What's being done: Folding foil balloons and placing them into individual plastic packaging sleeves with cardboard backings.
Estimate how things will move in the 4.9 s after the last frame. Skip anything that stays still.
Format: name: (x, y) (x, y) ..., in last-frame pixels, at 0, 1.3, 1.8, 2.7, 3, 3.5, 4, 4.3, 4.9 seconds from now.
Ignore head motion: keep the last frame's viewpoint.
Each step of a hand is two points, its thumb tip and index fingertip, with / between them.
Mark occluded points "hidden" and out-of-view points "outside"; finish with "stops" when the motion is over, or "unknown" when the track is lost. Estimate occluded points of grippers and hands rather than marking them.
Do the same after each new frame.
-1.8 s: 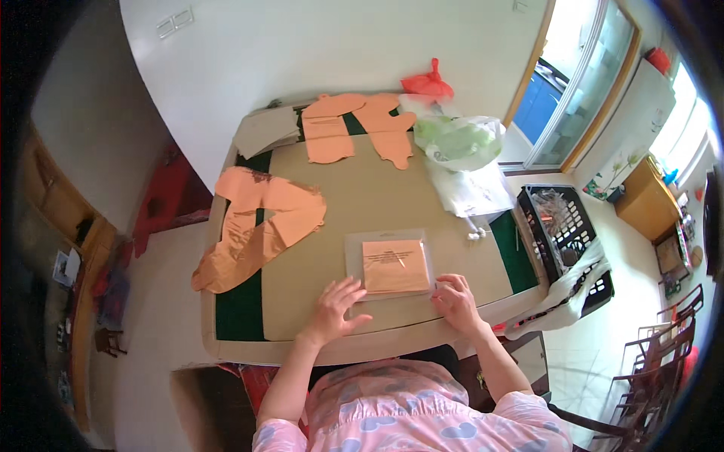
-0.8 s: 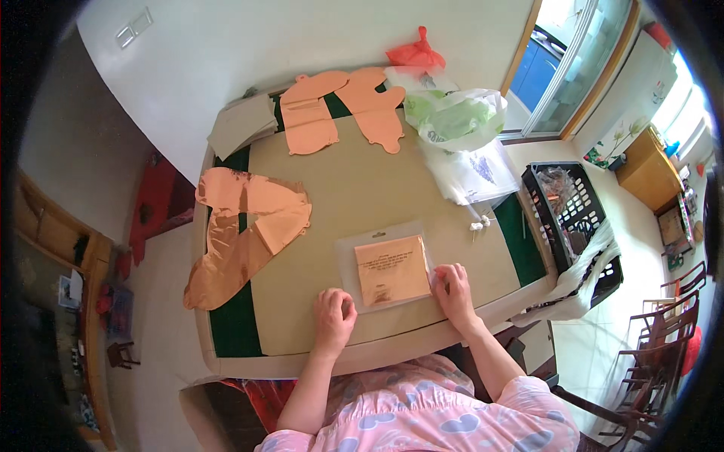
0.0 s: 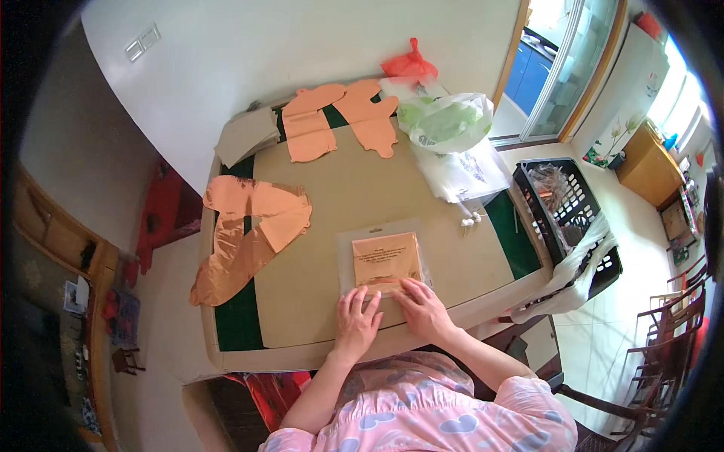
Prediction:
clear plastic sleeve with folded rose-gold balloons: (384, 262) (374, 240) (323, 284) (230, 438) (229, 430) (231, 440) (251, 451) (267, 445) hidden
left hand: (380, 316)/(378, 295) (296, 310)/(287, 296) (218, 350)/(209, 340) (280, 449)/(275, 443) (273, 443)/(269, 428) (267, 447)/(265, 433) outside/(233, 447) outside/(266, 451) (278, 442)/(279, 444)
right hand: (409, 308)/(400, 289) (405, 220)/(398, 216) (372, 256)/(361, 253) (256, 426)/(247, 424) (258, 424)/(253, 420) (264, 439)/(260, 434) (285, 446)/(275, 442) (269, 428)/(256, 422) (312, 369)/(300, 367)

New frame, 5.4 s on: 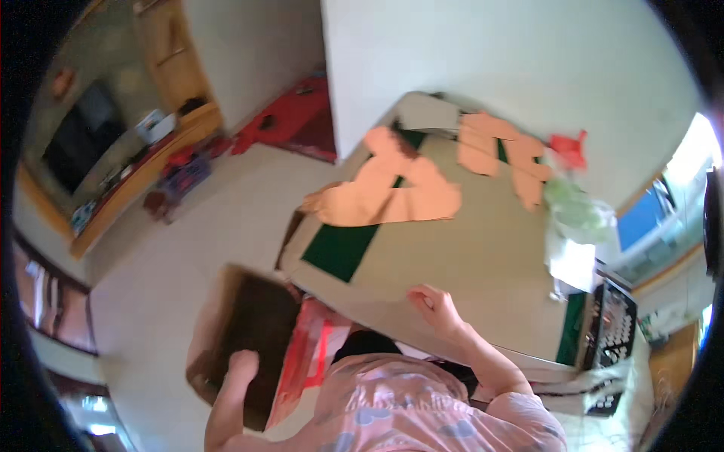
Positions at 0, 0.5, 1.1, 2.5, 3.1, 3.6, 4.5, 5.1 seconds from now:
rose-gold letter A foil balloon: (394, 194) (394, 194) (402, 187) (446, 201) (439, 252) (482, 255) (487, 272) (482, 275)
rose-gold letter Y foil balloon: (527, 167) (527, 167) (527, 167) (527, 167) (527, 167) (527, 167) (526, 170) (567, 140)
left hand: (249, 359)/(250, 362) (416, 251)/(416, 248) (436, 208)/(430, 207) (470, 247)/(476, 241) (441, 330)/(449, 328) (448, 325)/(460, 313) (491, 236)/(499, 220) (515, 209)/(515, 194)
right hand: (418, 301)/(412, 294) (475, 245)/(473, 236) (456, 222)/(454, 207) (502, 224)/(501, 214) (465, 260)/(464, 249) (521, 268)/(525, 253) (519, 192)/(523, 193) (591, 148)/(588, 151)

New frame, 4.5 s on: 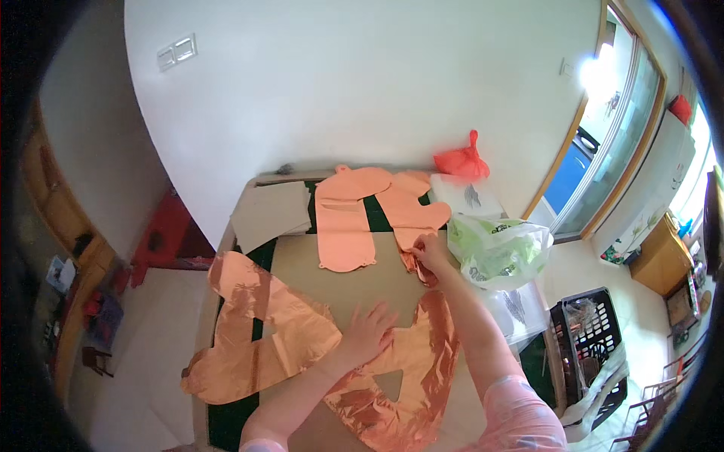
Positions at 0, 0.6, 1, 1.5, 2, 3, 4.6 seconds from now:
rose-gold letter A foil balloon: (407, 367) (402, 370) (402, 370) (344, 371) (317, 350) stops
rose-gold letter Y foil balloon: (412, 220) (452, 165) (447, 195) (412, 358) (404, 362) (392, 360) (391, 367)
left hand: (392, 336)/(394, 313) (413, 278)/(407, 259) (406, 291)/(401, 266) (352, 407)/(345, 385) (347, 399)/(340, 374) (341, 363)/(341, 336) (338, 251)/(336, 250)
right hand: (413, 250)/(418, 247) (487, 160)/(484, 164) (452, 242)/(453, 236) (400, 427)/(405, 420) (380, 393)/(377, 370) (390, 337)/(388, 314) (355, 251)/(355, 247)

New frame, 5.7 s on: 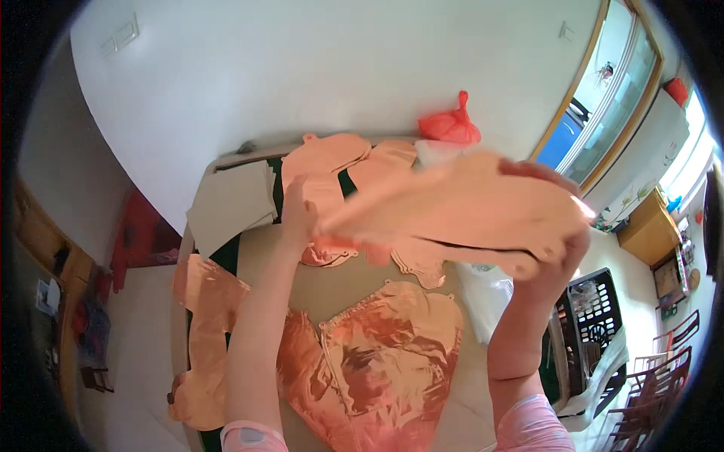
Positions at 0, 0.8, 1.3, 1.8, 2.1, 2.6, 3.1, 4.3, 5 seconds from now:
rose-gold letter T foil balloon: (452, 209) hidden outside (397, 430) (398, 445) outside stops
left hand: (308, 193)/(304, 179) (431, 442)/(433, 412) outside/(399, 436) (376, 426)/(384, 416) (356, 424)/(356, 408) (343, 427)/(339, 411) (339, 432)/(338, 416) (352, 429)/(339, 408) (390, 420)/(388, 399)
right hand: (536, 197)/(524, 168) (611, 407)/(632, 366) (428, 343)/(428, 331) (417, 335)/(406, 317) (429, 374)/(426, 355) unknown

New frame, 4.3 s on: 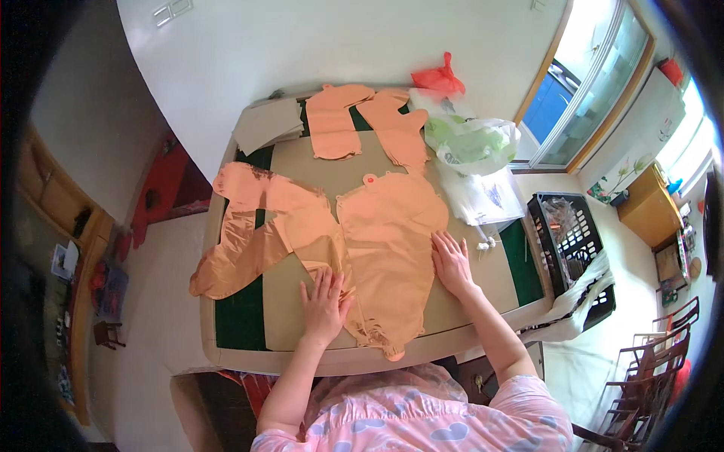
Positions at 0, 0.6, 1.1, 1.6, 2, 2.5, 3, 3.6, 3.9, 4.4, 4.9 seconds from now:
left hand: (350, 299)/(338, 274) (382, 290)/(380, 266) (356, 300)/(353, 281) (361, 348)/(361, 330) (360, 347)/(360, 327) (392, 301)/(393, 275) (393, 298)/(391, 273) (343, 292)/(345, 276) (348, 292)/(346, 276) (363, 299)/(358, 278) (363, 299)/(358, 277)

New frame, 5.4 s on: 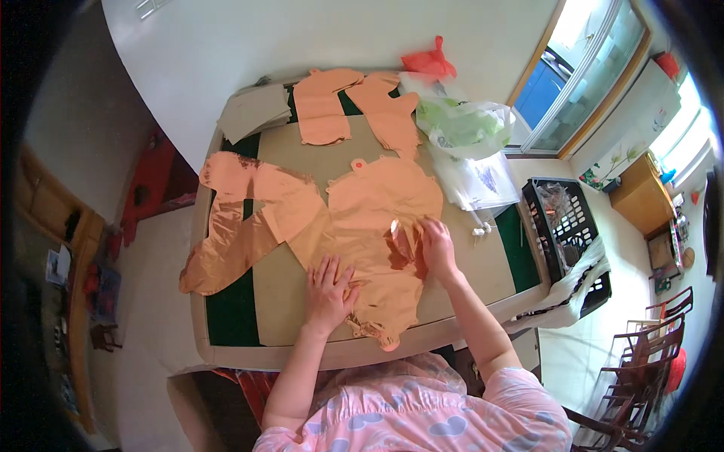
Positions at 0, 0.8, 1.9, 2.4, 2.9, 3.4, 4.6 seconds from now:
rose-gold letter A foil balloon: (310, 243) (310, 243) (310, 243) (310, 243) (310, 243) (310, 243) (358, 258)
left hand: (356, 289)/(350, 268) (373, 257)/(367, 235) (384, 235)/(371, 210) (386, 236)/(373, 210) (389, 234)/(376, 209) (387, 235)/(373, 209) (378, 225)/(371, 205)
right hand: (421, 234)/(417, 223) (395, 260)/(392, 241) (384, 162)/(388, 156) (401, 170)/(409, 164) (406, 183)/(402, 178) (388, 225)/(379, 204) (403, 210)/(407, 198)

